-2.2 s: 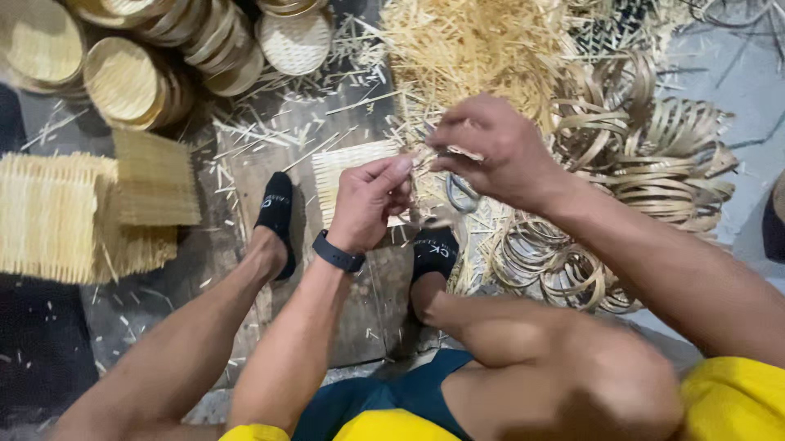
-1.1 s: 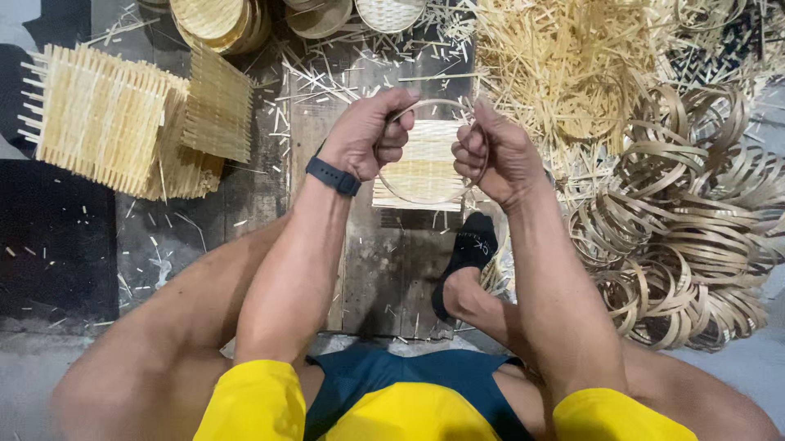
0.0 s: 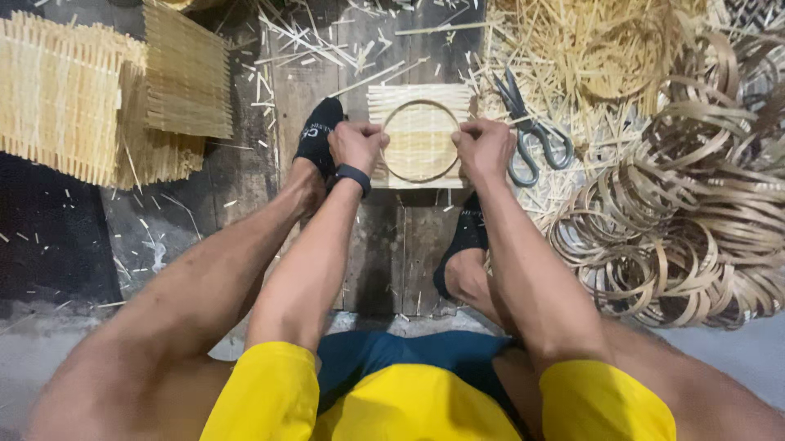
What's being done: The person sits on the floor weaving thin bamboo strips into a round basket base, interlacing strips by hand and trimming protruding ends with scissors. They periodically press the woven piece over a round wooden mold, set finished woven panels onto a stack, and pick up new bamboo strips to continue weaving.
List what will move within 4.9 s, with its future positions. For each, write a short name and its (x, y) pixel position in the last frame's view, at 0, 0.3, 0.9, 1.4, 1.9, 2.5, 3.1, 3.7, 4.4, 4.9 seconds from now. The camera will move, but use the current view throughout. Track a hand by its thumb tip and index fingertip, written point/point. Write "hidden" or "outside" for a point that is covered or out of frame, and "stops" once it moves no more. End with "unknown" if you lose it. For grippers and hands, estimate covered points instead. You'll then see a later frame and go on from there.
bamboo ring: (421, 141) (421, 166) (407, 144) (410, 130) (411, 87) (429, 84) (469, 152) (483, 131) (485, 125) (493, 129)
woven bamboo mat: (420, 136) (420, 136) (420, 136) (420, 136) (423, 118) (422, 117) (429, 160) (437, 149) (446, 143) (448, 143)
round wooden mold: hidden hidden hidden hidden hidden hidden (467, 149) (484, 126) (488, 127) (496, 129)
large metal scissors: (526, 125) (526, 125) (526, 125) (526, 125) (526, 125) (526, 125) (526, 125) (625, 150) (578, 175) (567, 144)
left hand: (385, 134)/(377, 126) (386, 158)/(379, 151) (374, 134)/(366, 129) (379, 117)/(371, 109) (414, 29)/(415, 35) (439, 17)/(430, 36) (451, 198)/(464, 189) (500, 164)/(516, 95) (492, 162)/(492, 111) (509, 159)/(482, 104)
right hand: (455, 129)/(462, 121) (455, 157)/(462, 149) (440, 132)/(448, 125) (443, 102)/(453, 96) (392, 115)/(393, 138) (454, 37)/(464, 59) (617, 189)/(627, 180) (596, 185)/(600, 177) (560, 191)/(586, 204) (575, 163)/(606, 154)

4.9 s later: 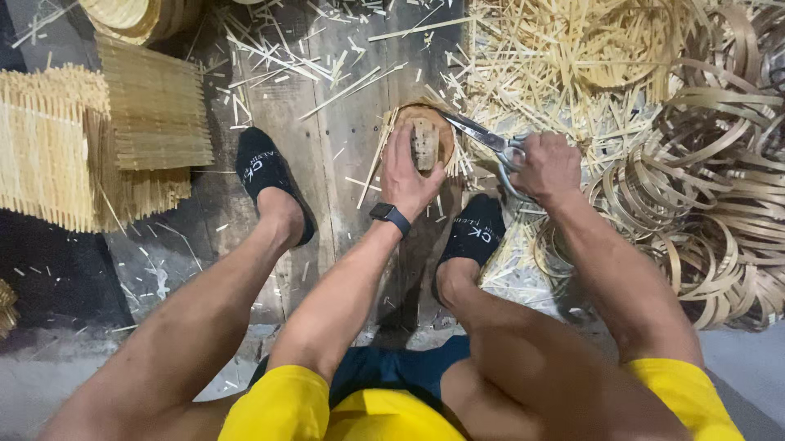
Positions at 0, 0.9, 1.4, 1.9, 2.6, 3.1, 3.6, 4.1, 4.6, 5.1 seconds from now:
bamboo ring: (420, 141) (421, 143) (422, 144) (423, 141) (423, 140) (415, 141) (416, 141) (416, 142) (427, 161) (432, 162)
round wooden mold: (422, 141) (426, 146) (426, 144) (427, 143) (423, 140) (417, 138) (417, 138) (417, 141) (429, 168) (431, 153)
large metal scissors: (497, 145) (486, 137) (490, 132) (493, 133) (494, 133) (491, 134) (481, 130) (532, 114) (539, 113) (539, 113)
left hand: (437, 164)/(407, 122) (435, 169)/(443, 135) (440, 174)/(446, 150) (438, 170)/(437, 121) (419, 162)/(415, 120) (442, 158)/(425, 119) (431, 171)/(443, 136) (433, 168)/(427, 135) (418, 143)/(413, 129) (405, 130)/(407, 128)
right hand: (503, 161)/(530, 151) (499, 155)/(530, 142) (503, 154)/(531, 133) (502, 155)/(532, 131) (508, 149)/(531, 133) (503, 155)/(529, 141) (492, 152)/(524, 128) (521, 144)/(540, 141) (455, 146)/(457, 138) (462, 144)/(462, 152)

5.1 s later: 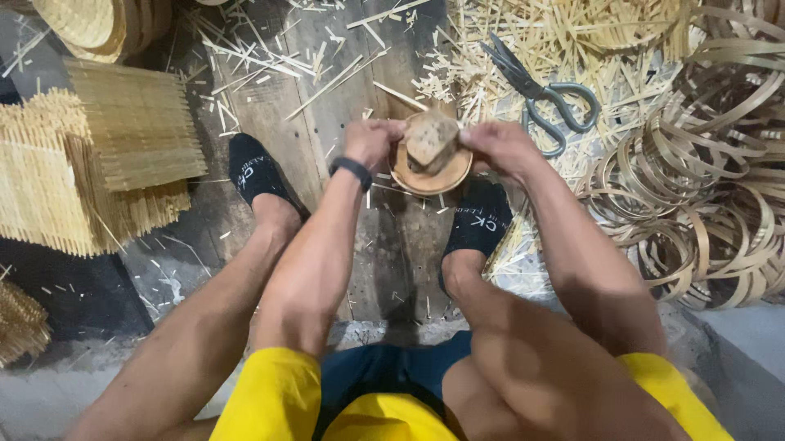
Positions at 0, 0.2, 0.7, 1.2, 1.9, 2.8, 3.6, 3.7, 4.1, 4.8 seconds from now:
bamboo ring: (432, 157) (427, 150) (427, 144) (416, 152) outside hidden hidden hidden hidden hidden
woven bamboo mat: hidden hidden (428, 148) (416, 152) outside hidden hidden hidden hidden hidden
round wooden mold: (430, 147) (426, 146) (431, 147) (447, 171) (471, 164) (421, 137) hidden hidden hidden hidden
woven bamboo mat: (137, 124) (137, 124) (137, 124) (137, 124) (137, 124) (159, 117) (403, 145) (402, 145) (393, 144) (385, 169)
left hand: (402, 125)/(404, 123) (406, 165)/(412, 159) (405, 160)/(407, 153) (394, 117)/(399, 125) outside (160, 110)/(85, 58) (374, 150)/(363, 116) (372, 150)/(362, 119) (349, 143)/(317, 122) (477, 152)/(476, 112)
right hand: (462, 135)/(463, 144) (460, 163)/(462, 170) (467, 151)/(460, 166) (445, 168)/(444, 160) (487, 156)/(480, 155) (451, 143)/(448, 148) (440, 143)/(452, 136) (440, 146)/(449, 138) (547, 69)/(553, 62) (593, 99)/(591, 99)

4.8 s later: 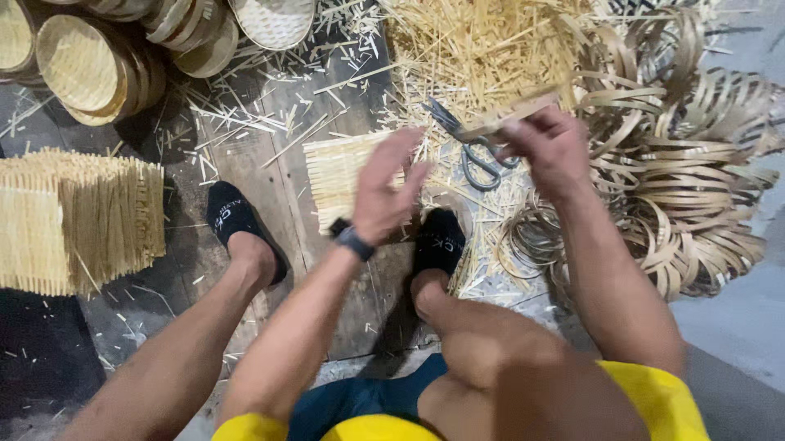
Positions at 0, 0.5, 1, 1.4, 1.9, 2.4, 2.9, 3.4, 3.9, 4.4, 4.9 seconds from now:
bamboo ring: (505, 119) (437, 234) (404, 241) (334, 157) (349, 197) (353, 180) (372, 186) (367, 188) (368, 190) (367, 189) (371, 181)
left hand: (427, 168)/(422, 135) (397, 179)/(415, 166) (315, 137)/(348, 190) (257, 135)/(287, 126) (309, 145)/(303, 174) (303, 150)/(309, 161) (337, 187)/(329, 180) (331, 186)/(325, 182) (333, 185)/(328, 181) (331, 179)/(324, 174) (362, 140)/(361, 140)
right hand: (510, 124)/(509, 124) (427, 189)/(433, 169) (352, 186)/(369, 190) (387, 112)/(369, 124) (382, 137)/(416, 174) (391, 170)/(396, 163) (405, 174)/(409, 168) (398, 175)/(403, 168) (397, 175)/(401, 170) (397, 168)/(401, 168) (361, 214)/(364, 229)

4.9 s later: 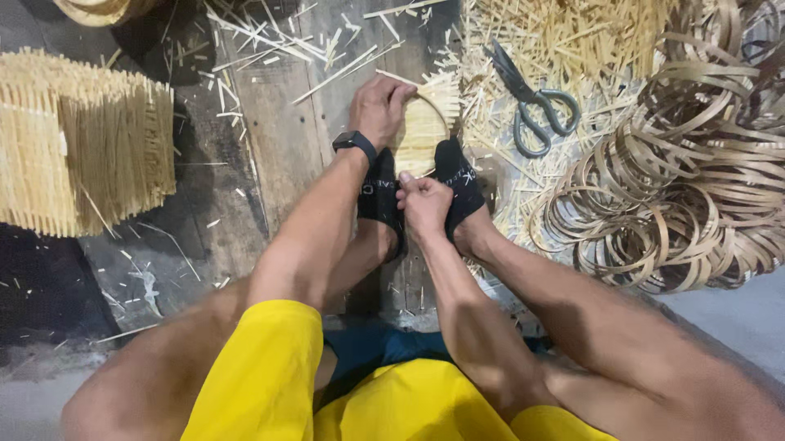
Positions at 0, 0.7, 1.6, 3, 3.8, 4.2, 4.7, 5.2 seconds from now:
round wooden mold: hidden hidden (430, 142) (418, 129) (427, 124) (429, 125) (434, 135) (434, 136)
large metal scissors: (531, 98) (531, 98) (534, 104) (480, 156) (499, 141) (503, 130) (496, 126) (480, 119)
woven bamboo mat: (420, 129) (411, 134) (415, 144) (420, 135) (424, 126) (427, 128) hidden hidden
bamboo ring: (415, 132) (410, 139) (424, 152) (415, 132) (424, 124) (426, 127) (429, 134) (429, 136)
left hand: (413, 83)/(409, 83) (411, 80)/(405, 91) (423, 190)/(430, 185) (422, 166)/(425, 131) (449, 143)/(410, 110) (440, 152)/(417, 107) (426, 166)/(438, 116) (442, 168)/(450, 126)
right hand: (399, 167)/(399, 183) (434, 105)/(440, 122) (547, 137)/(565, 118) (460, 173)/(477, 198) (505, 162)/(526, 155) (513, 148)/(528, 130) (501, 151)/(532, 125) (502, 139)/(518, 120)

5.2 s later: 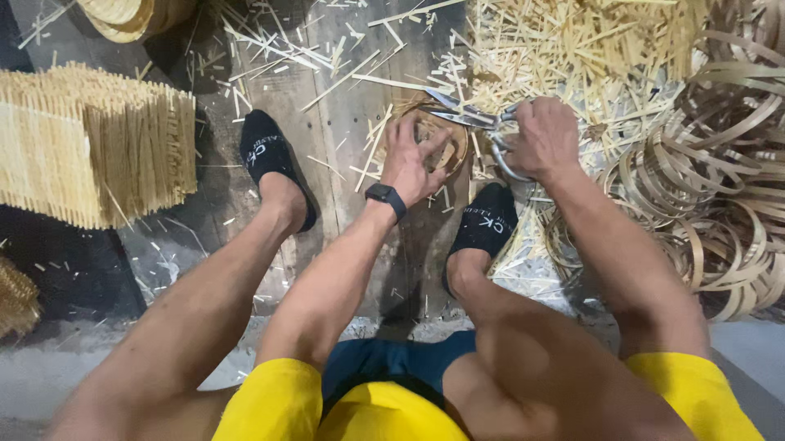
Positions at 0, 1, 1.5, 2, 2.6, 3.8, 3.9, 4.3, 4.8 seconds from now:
round wooden mold: (434, 140) (425, 140) (420, 138) (423, 136) (427, 142) (438, 168) (439, 170) (435, 148) (429, 152)
large metal scissors: (488, 123) (495, 128) (496, 128) (497, 144) (491, 131) (549, 110) stops
bamboo ring: (429, 140) (423, 141) (418, 138) (419, 134) (427, 142) (435, 160) (438, 162) (433, 155) (429, 156)
left hand: (443, 173)/(450, 130) (430, 157)/(409, 112) (433, 157)/(419, 116) (450, 150)/(423, 112) (448, 166)/(446, 126) (435, 118)/(434, 113) (438, 124)/(435, 120) (401, 130)/(409, 127) (409, 167)/(412, 162)
right hand: (512, 143)/(531, 123) (514, 156)/(538, 147) (514, 158)/(536, 146) (505, 167)/(538, 149) (515, 147)/(535, 136) (462, 147)/(469, 140) (456, 145)/(461, 142) (467, 154)/(463, 160) (459, 163)/(460, 168)

